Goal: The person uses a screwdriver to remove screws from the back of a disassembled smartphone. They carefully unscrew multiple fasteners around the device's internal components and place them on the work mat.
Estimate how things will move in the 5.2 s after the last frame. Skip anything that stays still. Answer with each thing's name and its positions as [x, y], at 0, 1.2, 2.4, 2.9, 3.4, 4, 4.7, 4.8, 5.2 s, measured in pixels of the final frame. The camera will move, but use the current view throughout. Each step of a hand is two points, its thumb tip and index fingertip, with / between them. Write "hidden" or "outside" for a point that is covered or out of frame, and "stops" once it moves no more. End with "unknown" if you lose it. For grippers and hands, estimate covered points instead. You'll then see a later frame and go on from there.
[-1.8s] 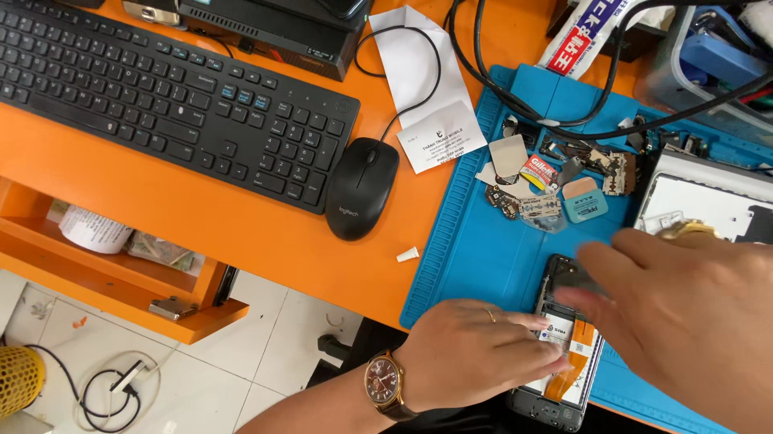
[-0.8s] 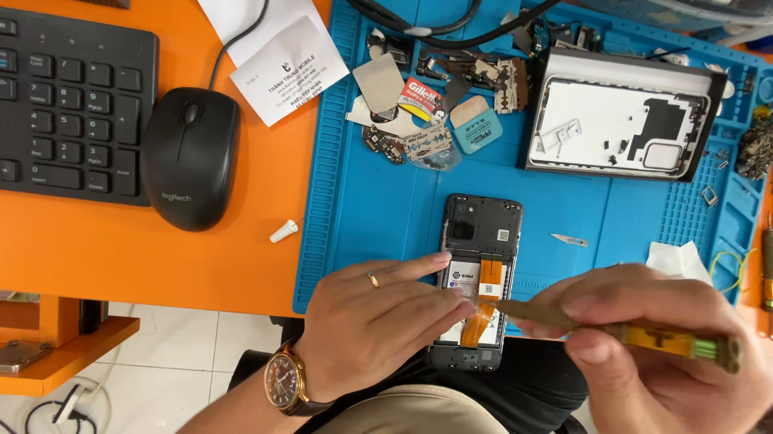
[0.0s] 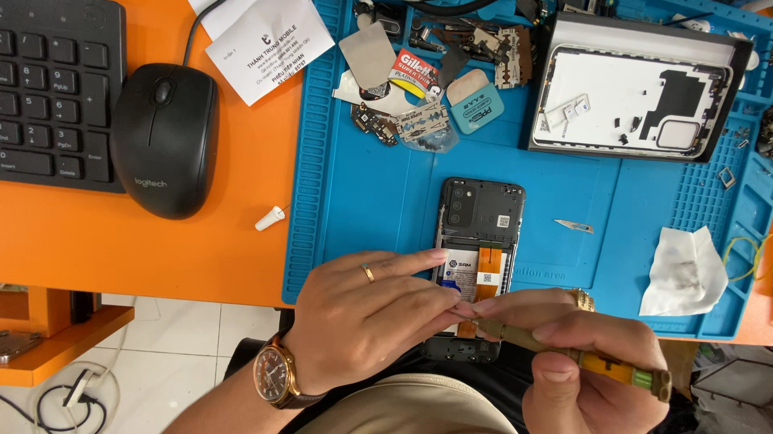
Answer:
yellow and olive precision screwdriver: [570, 356] [572, 357] [572, 350] [575, 347] [574, 329] [571, 415] [539, 422] [537, 423] [521, 389]
left hand: [464, 317]/[451, 302] [461, 311]/[448, 302] [457, 305]/[450, 296] [452, 299]/[452, 297] [452, 302]/[455, 296] [462, 304]/[453, 296] [463, 303]/[454, 292] [463, 302]/[454, 294] [472, 303]/[450, 292]
right hand: [557, 358]/[554, 332] [560, 360]/[560, 331] [561, 343]/[563, 324] [561, 345]/[561, 325] [571, 330]/[560, 304] [567, 402]/[563, 383] [510, 403]/[520, 394] [499, 410]/[510, 393] outside

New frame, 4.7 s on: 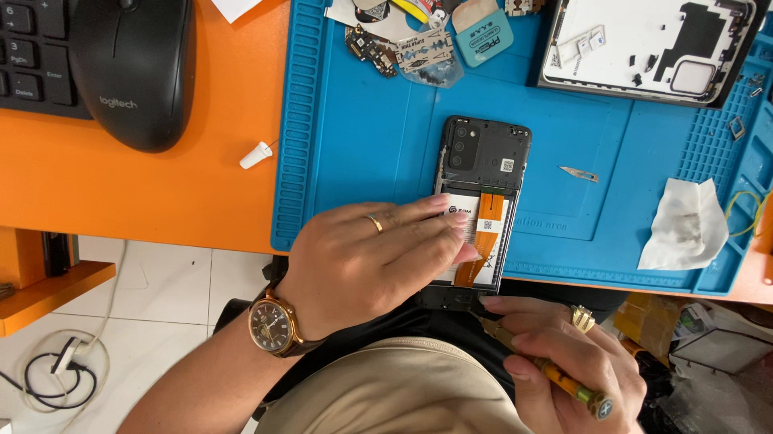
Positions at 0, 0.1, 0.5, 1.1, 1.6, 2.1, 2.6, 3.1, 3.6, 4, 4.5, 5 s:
yellow and olive precision screwdriver: [543, 365] [541, 367] [521, 341] [500, 329] [635, 317] [548, 314] [505, 329] [522, 327] [534, 325] [652, 268] [758, 298] [762, 331]
tiny black screw: hidden hidden hidden hidden hidden hidden hidden hidden hidden [512, 261] [625, 271] [632, 325]
left hand: [467, 250]/[458, 237] [467, 248]/[458, 239] [476, 251]/[454, 238] [475, 259]/[455, 247] [471, 261]/[451, 245] [460, 254]/[439, 250] [454, 247]/[446, 241] [455, 246]/[449, 243] [457, 253]/[449, 244] [467, 253]/[469, 232] [648, 74]/[647, 38] [659, 348]/[677, 301]
right hand: [514, 348]/[523, 340] [502, 355]/[514, 339] [483, 392]/[585, 396] [501, 364]/[546, 366] [602, 303]/[611, 282] [531, 310]/[556, 288] [480, 315]/[491, 326] [510, 314]/[517, 317] [525, 311]/[542, 302] [692, 264]/[650, 249] outside/[751, 288] outside/[751, 318]

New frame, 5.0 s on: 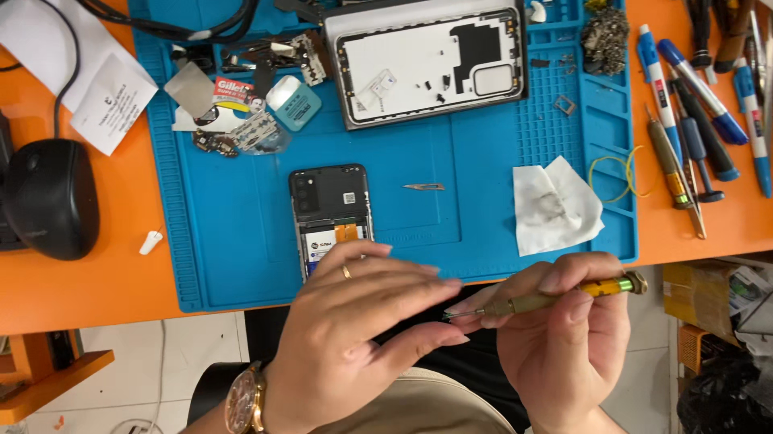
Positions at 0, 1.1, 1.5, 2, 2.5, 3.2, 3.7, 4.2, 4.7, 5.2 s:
yellow and olive precision screwdriver: [556, 297] [540, 312] [526, 331] [530, 340] [531, 340] [426, 347] [423, 345] [421, 344] [416, 351] [383, 326]
tiny black screw: [448, 316] [422, 299] [418, 293] [425, 295] [412, 303] [360, 313] [361, 310] [358, 310] hidden hidden
left hand: [462, 332]/[458, 287] [417, 307]/[417, 292] [418, 298]/[417, 287] [422, 300]/[422, 287] [415, 295]/[418, 288] [334, 273]/[333, 266] [329, 273]/[331, 265] [330, 274]/[330, 263] [323, 268]/[336, 262] [332, 266]/[338, 264]
right hand: [580, 296]/[553, 286] [549, 317]/[543, 295] [522, 330]/[536, 313] [530, 350]/[539, 320] [543, 328]/[538, 340] [414, 354]/[435, 340] [404, 350]/[422, 338] [404, 348]/[421, 336] [393, 346]/[397, 339] outside/[392, 345]

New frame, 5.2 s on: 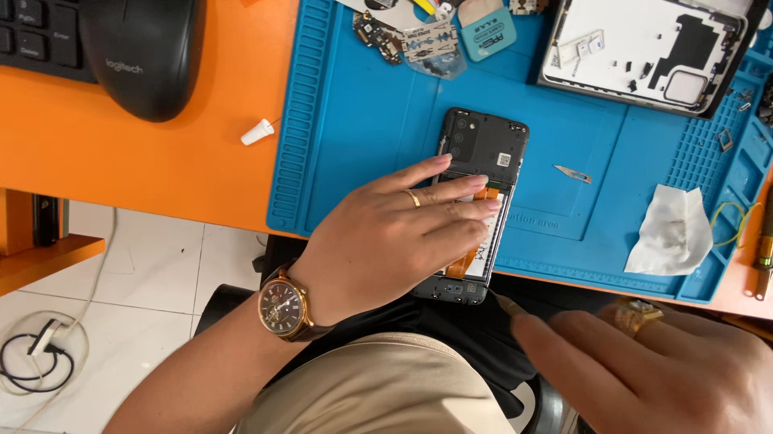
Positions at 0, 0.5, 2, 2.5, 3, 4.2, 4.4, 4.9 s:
yellow and olive precision screwdriver: [512, 309] [521, 310] [520, 315] [521, 311] [648, 296] [581, 297] [579, 297] [592, 313]
left hand: [465, 230]/[480, 230] [466, 234]/[479, 232] [467, 231]/[482, 232] [467, 232]/[486, 233] [490, 237]/[490, 228] stops
right hand: outside/[518, 330] [498, 359]/[550, 315] [500, 338]/[585, 370] [521, 338]/[550, 323] [638, 294]/[638, 272] [553, 289]/[570, 273] [552, 289]/[567, 275] [560, 302]/[577, 281]

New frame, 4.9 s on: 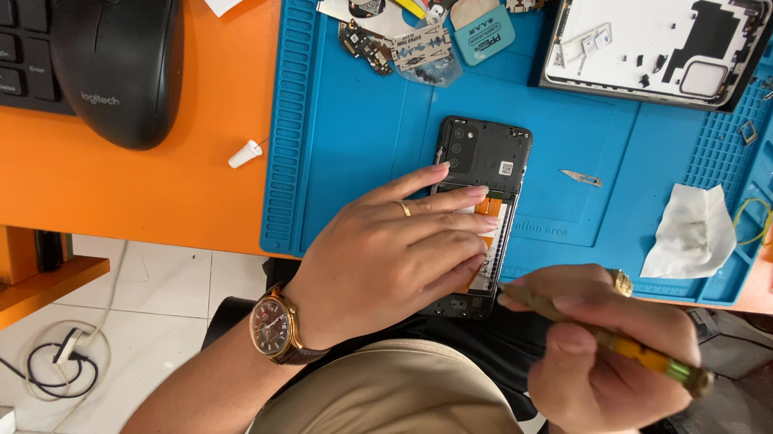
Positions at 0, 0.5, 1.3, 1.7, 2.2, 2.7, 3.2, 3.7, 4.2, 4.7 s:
yellow and olive precision screwdriver: [598, 336] [542, 362] [484, 366] [442, 329] [437, 319] [443, 337] [555, 332] [522, 323] [523, 323] [525, 338]
left hand: [486, 257]/[483, 247] [467, 243]/[480, 245] [467, 246]/[474, 247] [466, 244]/[482, 246] [463, 238]/[482, 247] [458, 244]/[484, 244] [451, 242]/[482, 242] [467, 248]/[482, 241] stops
right hand: [563, 326]/[582, 299] [512, 354]/[516, 339] [438, 345]/[454, 331] [420, 409]/[476, 359] [434, 344]/[462, 301] [415, 372]/[507, 400] [573, 336]/[580, 340] [539, 348]/[546, 331] [538, 343]/[549, 335] [501, 393]/[559, 355]

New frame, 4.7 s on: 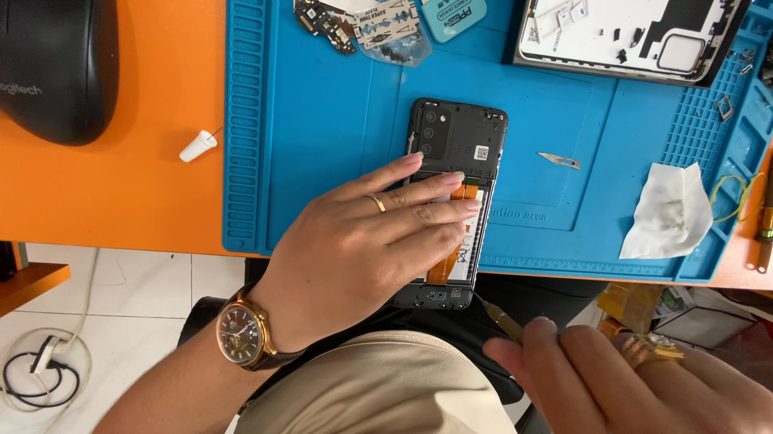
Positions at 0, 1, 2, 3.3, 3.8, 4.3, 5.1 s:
yellow and olive precision screwdriver: [510, 327] [549, 347] [546, 335] [510, 337] [500, 333] [501, 327] outside
left hand: [445, 237]/[467, 229] [447, 234]/[470, 226] [448, 236]/[470, 227] [448, 234]/[462, 235] [449, 234]/[465, 234] [446, 238]/[468, 232] [464, 252]/[478, 238]
right hand: [488, 383]/[545, 342] [487, 426]/[503, 329] [537, 428]/[512, 338] [525, 379]/[532, 356] [527, 403]/[515, 354] [491, 404]/[525, 330] outside

